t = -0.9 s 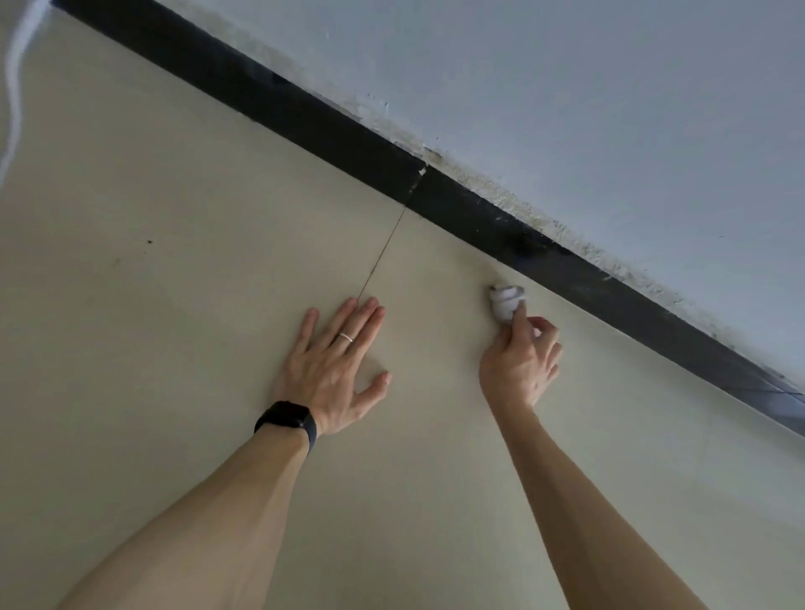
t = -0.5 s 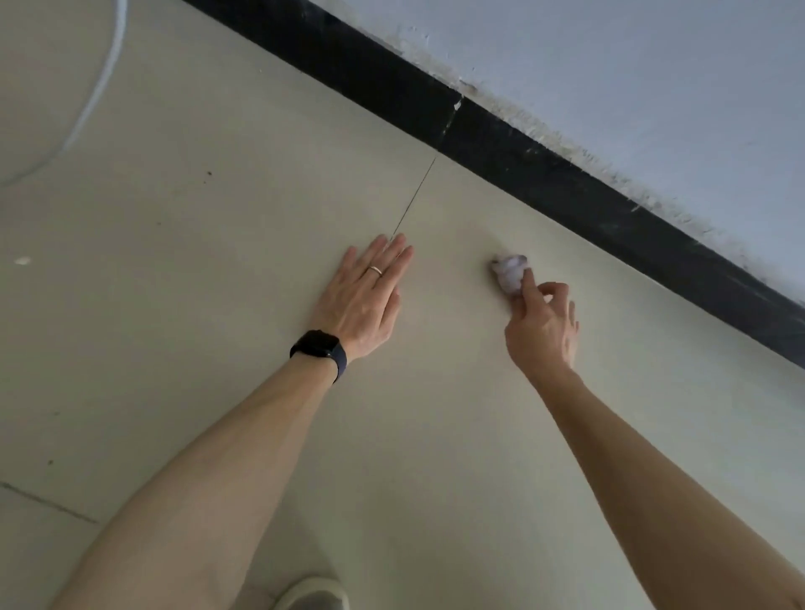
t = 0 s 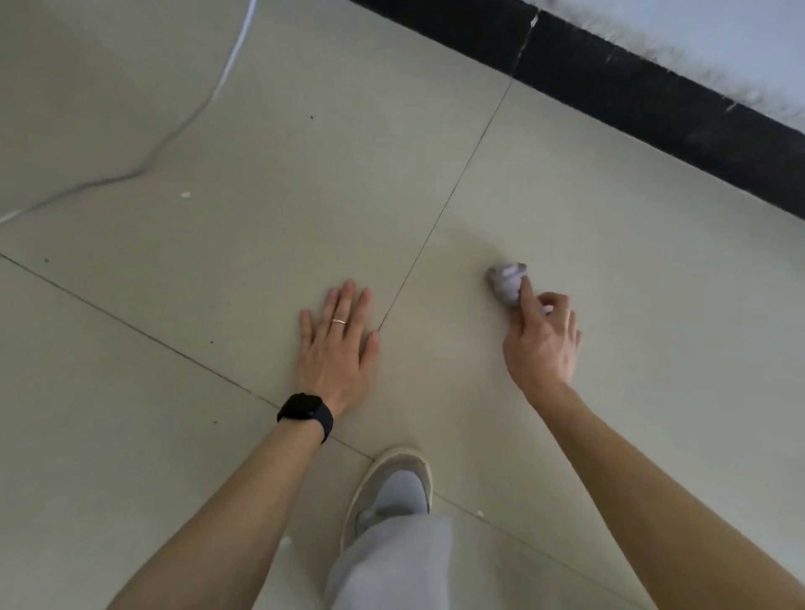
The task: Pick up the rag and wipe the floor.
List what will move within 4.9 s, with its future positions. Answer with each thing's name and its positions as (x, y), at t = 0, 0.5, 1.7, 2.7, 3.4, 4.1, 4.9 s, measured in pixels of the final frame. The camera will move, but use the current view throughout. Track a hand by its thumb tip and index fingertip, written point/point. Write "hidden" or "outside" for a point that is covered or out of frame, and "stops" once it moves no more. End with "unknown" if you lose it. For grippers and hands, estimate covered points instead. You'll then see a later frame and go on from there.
small crumpled gray rag: (507, 284) (530, 241) (425, 48) (347, 154) (228, 318) (362, 286) (516, 460)
left hand: (370, 336)/(361, 293) (360, 304)/(354, 265) (343, 243)/(325, 196) (345, 242)/(316, 195) (208, 339)/(182, 298) (240, 322)/(207, 284) (501, 400)/(497, 343)
right hand: (516, 318)/(520, 282) (528, 273)/(542, 244) (431, 61)/(446, 56) (364, 162)/(354, 137) (261, 315)/(233, 292) (398, 285)/(366, 263) (542, 468)/(520, 434)

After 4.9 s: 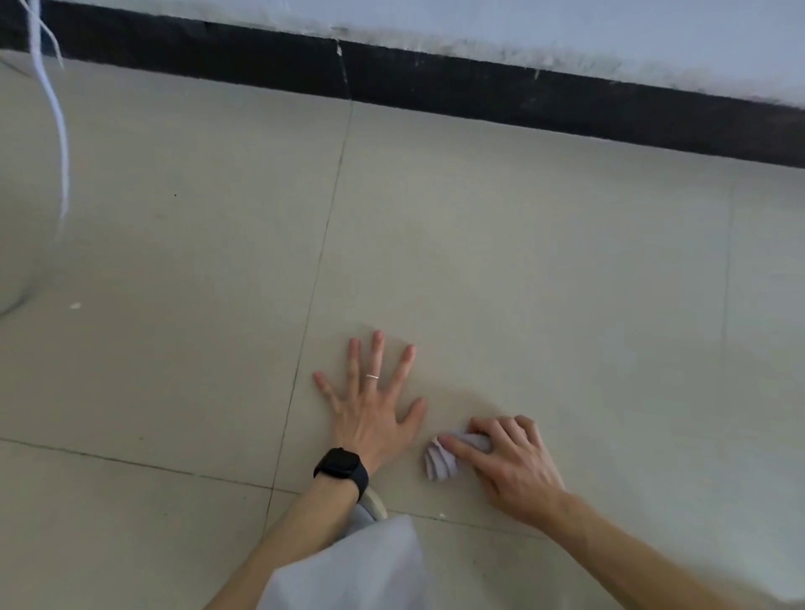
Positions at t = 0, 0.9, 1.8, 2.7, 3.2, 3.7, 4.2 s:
small crumpled gray rag: (449, 455) (482, 442) hidden hidden hidden hidden hidden
left hand: (421, 403)/(404, 349) (442, 404)/(402, 346) unknown
right hand: (475, 455)/(446, 430) (510, 438)/(482, 414) unknown

